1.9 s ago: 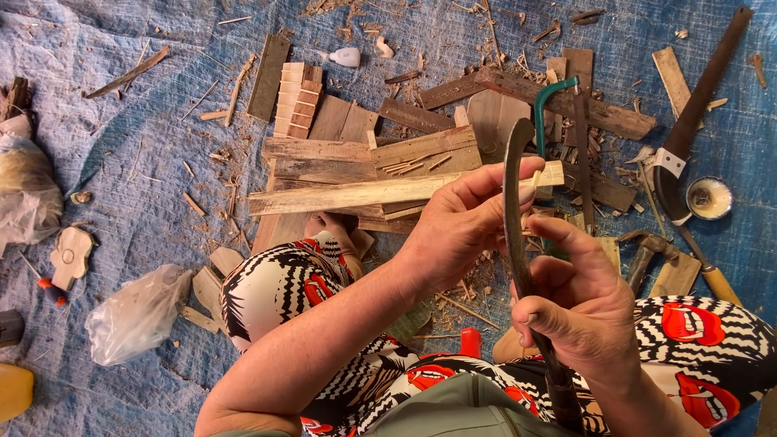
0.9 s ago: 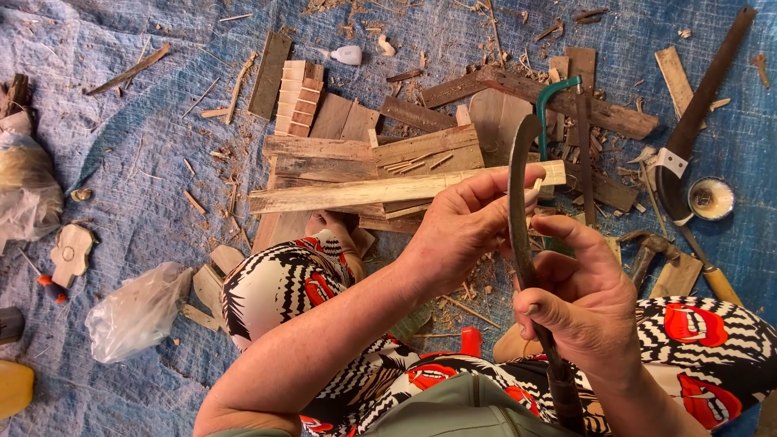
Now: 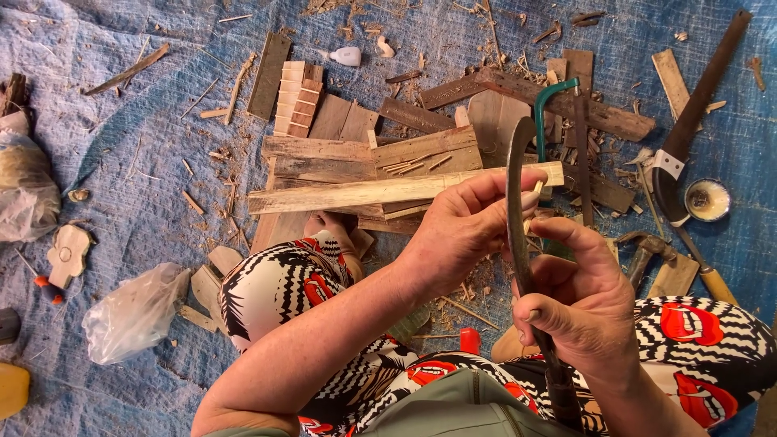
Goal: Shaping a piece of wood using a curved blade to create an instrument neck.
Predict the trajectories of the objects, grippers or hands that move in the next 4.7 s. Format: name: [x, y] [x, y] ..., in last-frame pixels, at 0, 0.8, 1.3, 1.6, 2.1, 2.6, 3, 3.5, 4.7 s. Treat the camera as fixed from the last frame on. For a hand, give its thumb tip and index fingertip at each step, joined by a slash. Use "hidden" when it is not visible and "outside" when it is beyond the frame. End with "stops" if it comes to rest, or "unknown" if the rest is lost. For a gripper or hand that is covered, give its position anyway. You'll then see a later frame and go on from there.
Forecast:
curved sickle blade with wooden handle: [524, 278] [524, 275] [523, 272] [521, 269] [518, 267] [518, 265] [518, 267] [520, 265] [509, 274]
small thin wooden stick: [534, 199] [529, 199] [527, 199] [525, 200] [524, 203] [525, 207] [521, 197] [524, 193] [518, 204]
left hand: [521, 201]/[538, 181] [522, 203]/[536, 180] [521, 204]/[534, 182] [518, 204]/[530, 188] [517, 209]/[527, 191] [521, 213]/[530, 197] [515, 200]/[526, 184] [518, 192]/[530, 176] [513, 185]/[531, 190]
right hand: [530, 308]/[536, 224] [522, 301]/[535, 230] [520, 294]/[535, 231] [519, 289]/[536, 228] [518, 287]/[537, 232] [516, 282]/[534, 228] [515, 287]/[525, 218] [520, 283]/[533, 204] [511, 292]/[520, 210]

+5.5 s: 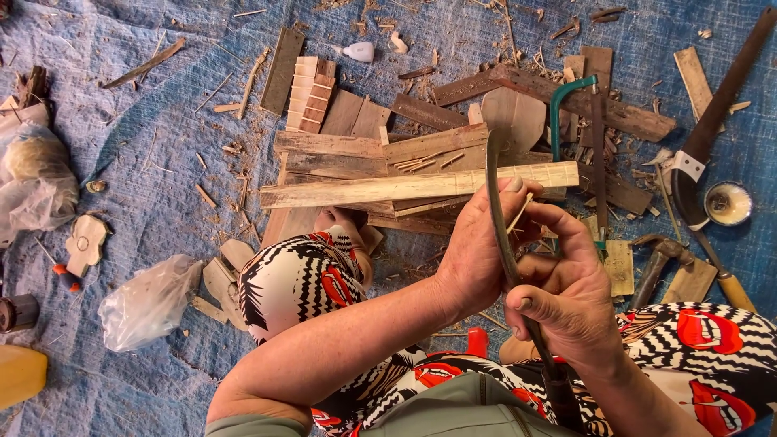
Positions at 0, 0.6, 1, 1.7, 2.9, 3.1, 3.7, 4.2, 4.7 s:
curved sickle blade with wooden handle: [512, 277] [511, 279] [511, 279] [508, 278] [519, 261] [518, 259] [539, 259] [598, 255] [630, 249]
small thin wooden stick: [520, 212] [518, 211] [518, 215] [517, 213] [528, 220] [526, 222] [543, 202] [512, 148] [405, 153]
left hand: [517, 187]/[535, 194] [514, 184]/[536, 191] [517, 188]/[534, 194] [516, 185]/[534, 195] [511, 196]/[537, 207] [511, 198]/[538, 209] [529, 212]/[549, 201] [501, 159]/[518, 145] [406, 163]/[404, 159]
right hand: [520, 298]/[531, 208] [518, 307]/[527, 206] [515, 304]/[530, 209] [516, 307]/[528, 208] [522, 275]/[545, 212] [519, 271]/[538, 218] [537, 253]/[551, 199] [618, 234]/[614, 184] unknown

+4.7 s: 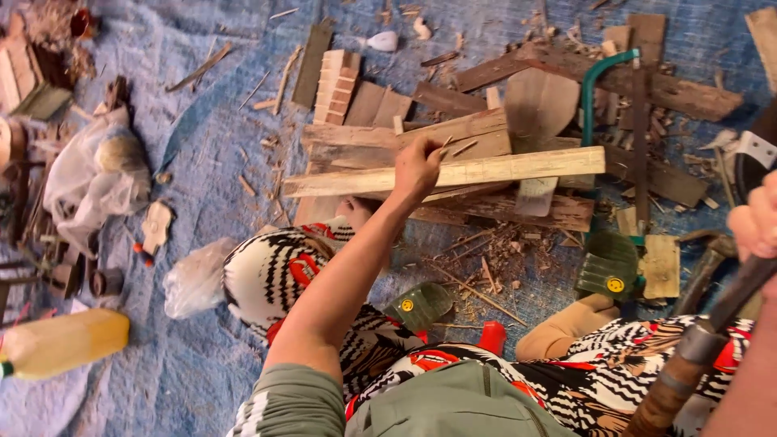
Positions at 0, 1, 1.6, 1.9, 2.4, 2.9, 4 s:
curved sickle blade with wooden handle: [667, 252] [752, 244] [717, 228] [707, 225] [618, 241] [552, 239] [552, 240]
small thin wooden stick: hidden hidden hidden hidden [469, 110] [541, 130] hidden
left hand: [446, 154]/[444, 149] [407, 154]/[405, 151] [409, 158]/[408, 156] [406, 159]/[408, 158] [472, 118]/[475, 114] [537, 140]/[543, 139] [536, 142]/[535, 145]

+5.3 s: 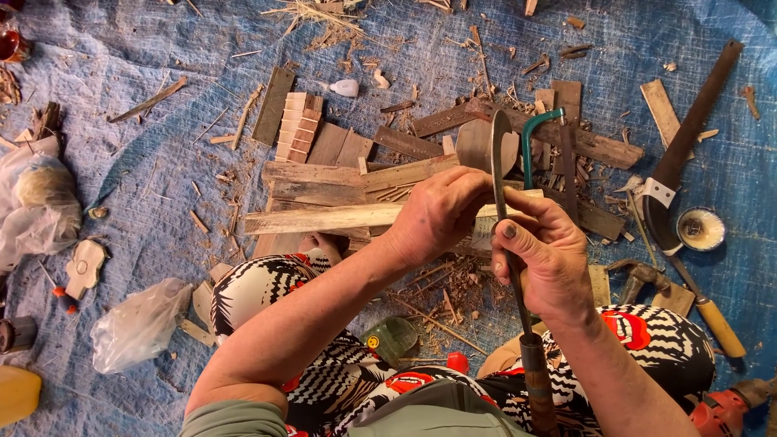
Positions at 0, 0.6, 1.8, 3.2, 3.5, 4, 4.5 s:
curved sickle blade with wooden handle: [514, 265] [557, 256] [571, 254] [560, 242] [554, 247] [553, 255] [546, 259]
left hand: [488, 189]/[496, 186] [477, 162]/[480, 164] [455, 168]/[460, 162] [390, 198]/[378, 197] [377, 192]/[375, 195] stops
right hand: [506, 224]/[509, 195] [573, 224]/[542, 185] [595, 215]/[574, 173] [570, 206]/[566, 163] [560, 211]/[556, 167] [559, 214]/[555, 169] [546, 218]/[547, 174]

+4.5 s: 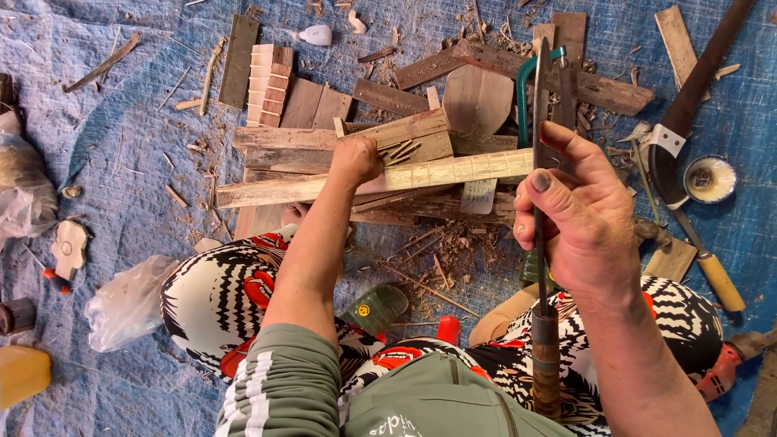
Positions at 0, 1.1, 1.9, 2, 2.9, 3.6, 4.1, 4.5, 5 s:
curved sickle blade with wooden handle: [539, 228] [545, 236] [513, 267] [513, 265] [523, 276] [506, 269] stops
small thin wooden stick: hidden [433, 84] [482, 145] [484, 148] [507, 168] [498, 163] [503, 164] [503, 163] [498, 178]
left hand: [367, 157]/[364, 161] [430, 98]/[442, 80] [471, 158]/[472, 147] [473, 162]/[474, 152] [494, 183]/[494, 175] [487, 175]/[487, 168] [489, 178]/[489, 167] [489, 177]/[488, 169] [487, 185]/[478, 182]
right hand: [539, 182]/[542, 129] [552, 161]/[537, 131] [535, 280]/[491, 151] [537, 278]/[495, 152] [551, 279]/[521, 179] [529, 268]/[500, 171] [539, 265]/[508, 186] [535, 261]/[505, 181] [529, 263]/[508, 191]

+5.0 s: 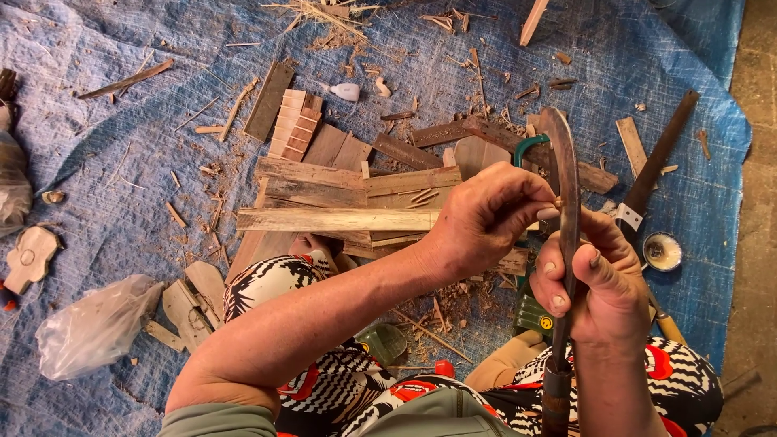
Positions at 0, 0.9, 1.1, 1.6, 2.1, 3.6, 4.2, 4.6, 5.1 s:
curved sickle blade with wooden handle: [569, 260] [573, 254] [593, 250] [584, 257] [579, 254] [665, 275] [531, 239] [550, 222] [717, 214]
small thin wooden stick: [557, 204] [575, 217] [579, 220] [560, 202] [558, 200] [464, 127] [469, 118] [478, 107] hidden
left hand: [545, 210]/[545, 205] [560, 243]/[565, 242] [561, 223]/[571, 228] [541, 200]/[545, 208] [540, 197]/[546, 207] [484, 123]/[491, 124] [492, 120]/[496, 113] [478, 104]/[479, 107] [495, 130]/[504, 131]
right hand: [590, 257]/[570, 211] [599, 233]/[578, 212] [623, 236]/[578, 199] [611, 264]/[574, 202] [605, 252]/[579, 209] [682, 257]/[655, 256] [530, 254]/[522, 216] [543, 246]/[544, 202] [679, 173]/[720, 111]

